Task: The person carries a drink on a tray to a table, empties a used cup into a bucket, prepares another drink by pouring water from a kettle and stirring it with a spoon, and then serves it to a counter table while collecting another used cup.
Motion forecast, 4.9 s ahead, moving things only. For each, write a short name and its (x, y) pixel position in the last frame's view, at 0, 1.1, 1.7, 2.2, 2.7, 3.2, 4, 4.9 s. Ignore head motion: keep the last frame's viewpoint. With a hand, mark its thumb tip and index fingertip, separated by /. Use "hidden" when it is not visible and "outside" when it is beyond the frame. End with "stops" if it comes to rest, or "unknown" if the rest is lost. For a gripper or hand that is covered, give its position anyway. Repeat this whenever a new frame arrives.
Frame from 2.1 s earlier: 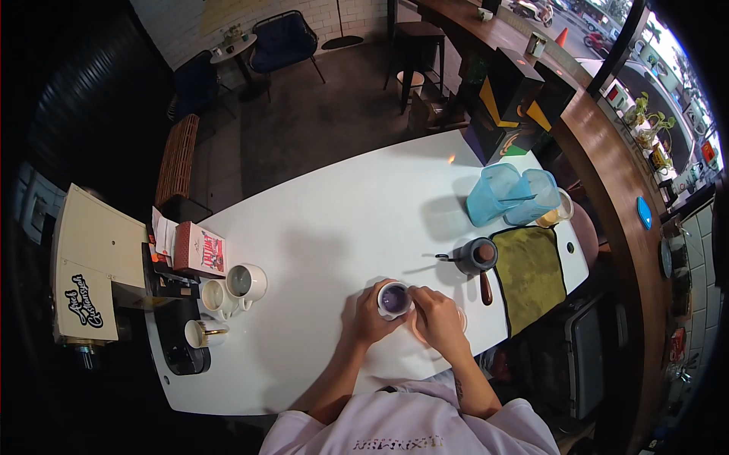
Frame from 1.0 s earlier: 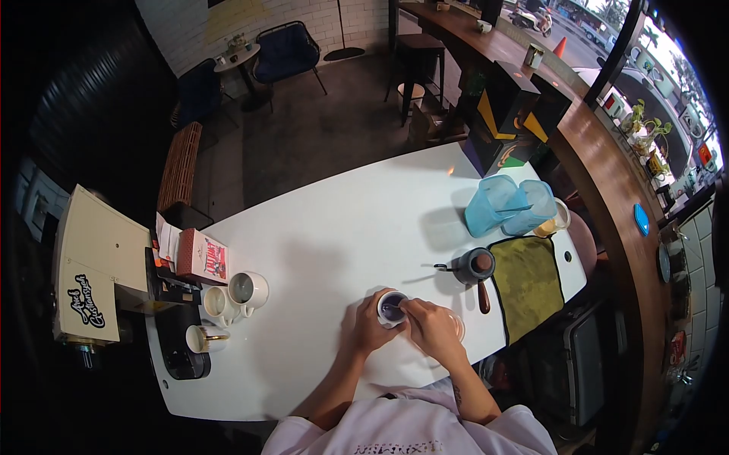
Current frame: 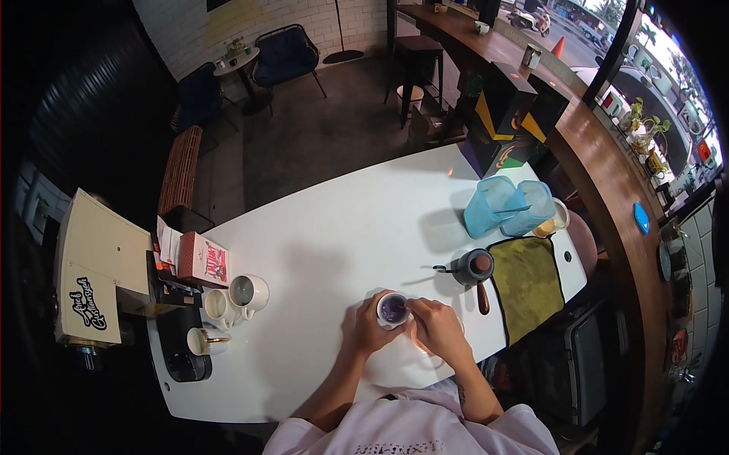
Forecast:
metal spoon: (403, 306) (402, 305) (401, 315) (399, 312) (402, 305) (403, 308) (404, 313) (464, 283)
right hand: (416, 316)/(410, 307) (414, 315)/(408, 307) (416, 322)/(408, 312) (412, 320)/(406, 309) (415, 320)/(409, 310) (420, 318)/(414, 309) (418, 319)/(412, 313) (497, 283)/(486, 284)

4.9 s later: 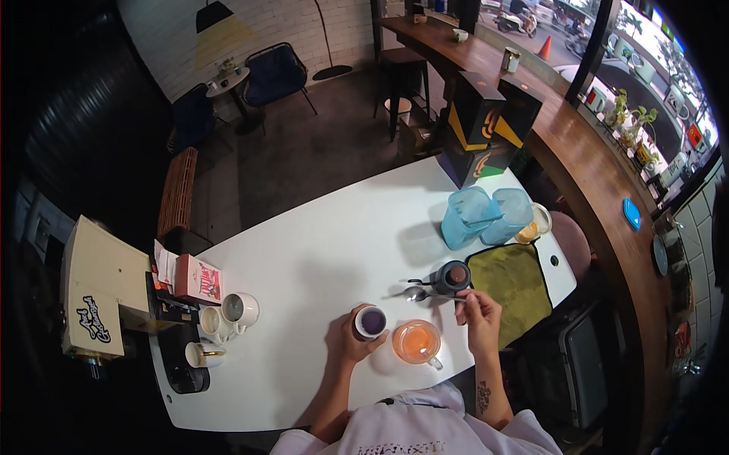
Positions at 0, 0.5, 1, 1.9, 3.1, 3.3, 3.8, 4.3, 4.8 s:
teal cup with white interior: (369, 323) (370, 323) (370, 323) (359, 328) (354, 332) stops
metal spoon: (434, 296) (459, 289) (461, 285) (470, 291) stops
left hand: (387, 332)/(372, 309) (387, 330)/(373, 307) (387, 330)/(373, 307) (378, 340)/(360, 313) outside outside outside outside outside
right hand: (468, 295)/(457, 296) (488, 293)/(479, 293) (483, 291)/(478, 287) (480, 329)/(480, 328) outside outside outside outside outside

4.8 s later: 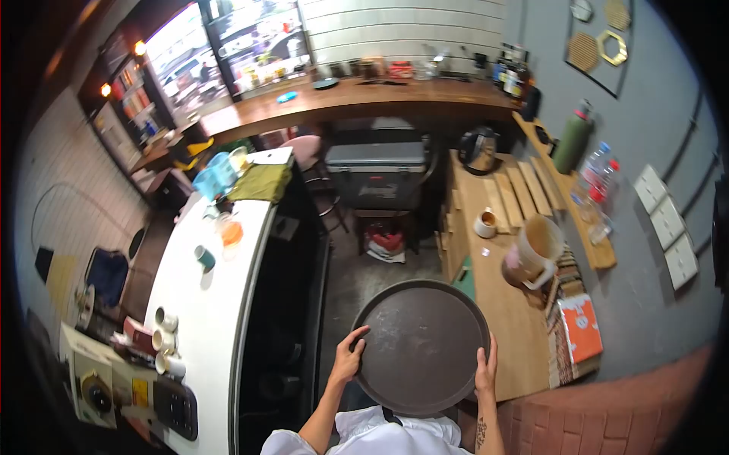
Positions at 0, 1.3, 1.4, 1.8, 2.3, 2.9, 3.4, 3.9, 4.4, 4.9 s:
teal cup with white interior: (205, 258) (205, 258) (205, 258) (205, 258) (206, 256) (199, 243) (206, 345) (224, 447) outside outside
round dark serving tray: (420, 347) (228, 338) (222, 332) (224, 320) (225, 323) (223, 314) (236, 361) (247, 444) outside outside
left hand: (366, 340)/(369, 328) (215, 397)/(217, 379) (212, 393)/(212, 375) (215, 380)/(213, 364) (213, 375)/(214, 361) (213, 368)/(213, 354) (233, 419)/(231, 401) outside outside unknown
right hand: (482, 348)/(493, 332) (242, 267)/(241, 280) (229, 269)/(229, 275) (209, 264)/(211, 245) (205, 264)/(203, 250) (197, 257)/(195, 244) (211, 355)/(196, 338) outside/(214, 447) outside outside

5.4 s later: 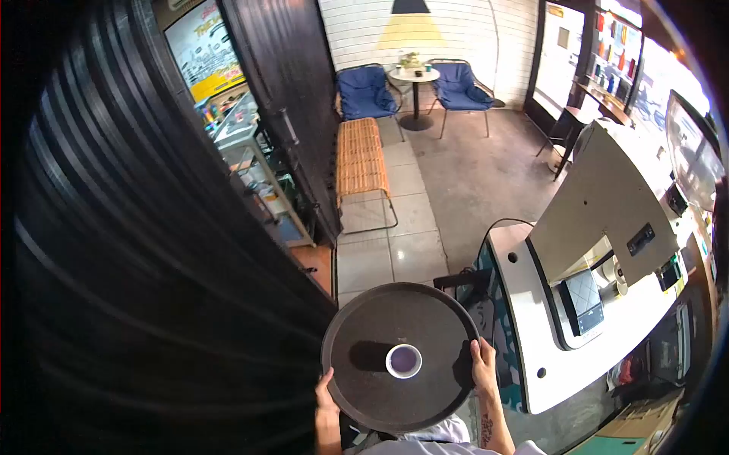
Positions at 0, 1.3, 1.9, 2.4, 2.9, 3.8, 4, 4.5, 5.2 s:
teal cup with white interior: (403, 361) (458, 136) (512, 106) (541, 96) (555, 88) (580, 85) (584, 86) (585, 93) (587, 93)
round dark serving tray: (401, 358) (457, 138) (511, 109) (540, 97) (554, 89) (580, 87) (583, 87) (584, 94) (585, 94)
left hand: (327, 368)/(337, 359) (429, 118)/(428, 124) (490, 94)/(487, 102) (523, 85)/(521, 90) (538, 79)/(537, 84) (565, 78)/(564, 82) (571, 78)/(570, 82) stops
right hand: (474, 342)/(469, 341) (495, 156)/(491, 159) (536, 119)/(535, 122) (557, 106)/(560, 109) (569, 95)/(572, 98) (594, 93)/(594, 95) (596, 95)/(597, 96) (606, 95)/(612, 97) (606, 97)/(613, 99)

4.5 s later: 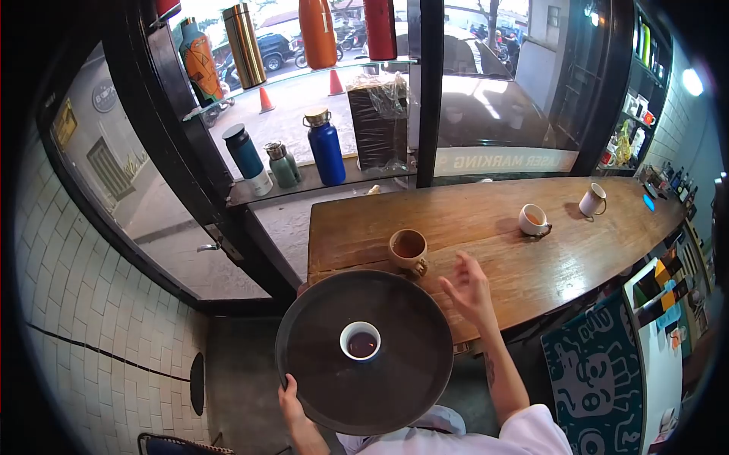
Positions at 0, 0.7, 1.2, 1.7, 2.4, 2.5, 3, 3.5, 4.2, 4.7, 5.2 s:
teal cup with white interior: (360, 342) (366, 340) (371, 336) (368, 337) (411, 248) (410, 248) (408, 250) (408, 250) (408, 250) (408, 250) hidden
round dark serving tray: (364, 353) (370, 350) (370, 348) (369, 348) (365, 360) (366, 361) (369, 361) (374, 364) (396, 421) outside outside
brown ceramic mug: (408, 250) (431, 247) (478, 252) (478, 255) (478, 255) (478, 255) (478, 255) (480, 255) (420, 415) outside (340, 392)
left hand: (287, 372)/(291, 368) (294, 374)/(298, 368) (297, 373)/(299, 366) (299, 374)/(301, 366) (296, 388)/(301, 378) (298, 389)/(304, 378) (300, 390)/(311, 380) (310, 400)/(317, 391) outside outside outside
right hand: (440, 279)/(457, 252) (420, 263)/(438, 232) (465, 263)/(492, 228) (372, 362)/(364, 319) (401, 259)/(417, 234) (401, 261)/(417, 235) (501, 271)/(507, 272) (490, 263)/(483, 277) (446, 415)/(449, 425) outside (353, 396)/(356, 401)

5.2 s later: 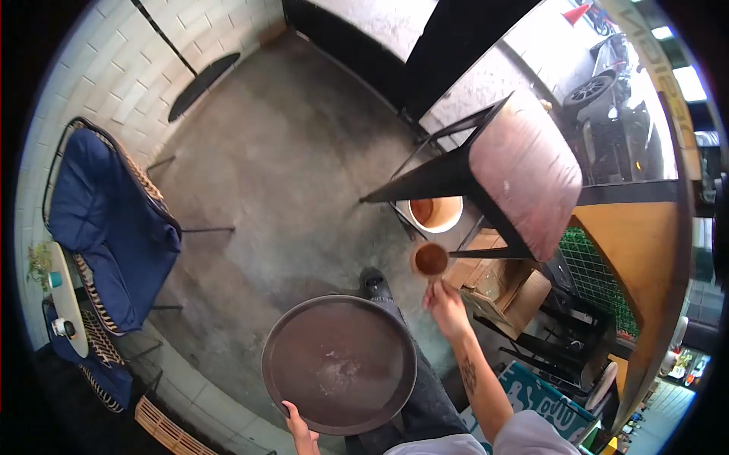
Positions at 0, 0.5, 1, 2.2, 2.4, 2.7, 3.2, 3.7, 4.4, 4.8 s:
round dark serving tray: (339, 364) (392, 355) (393, 346) outside outside outside outside outside outside outside
brown ceramic mug: (431, 260) (444, 213) (450, 211) outside outside outside outside outside outside outside
left hand: (281, 400)/(291, 392) (339, 387)/(345, 387) (344, 382)/(349, 382) outside outside outside outside outside outside outside
right hand: (437, 280)/(432, 290) (443, 218)/(445, 224) (450, 225)/(452, 227) outside outside outside outside outside outside outside

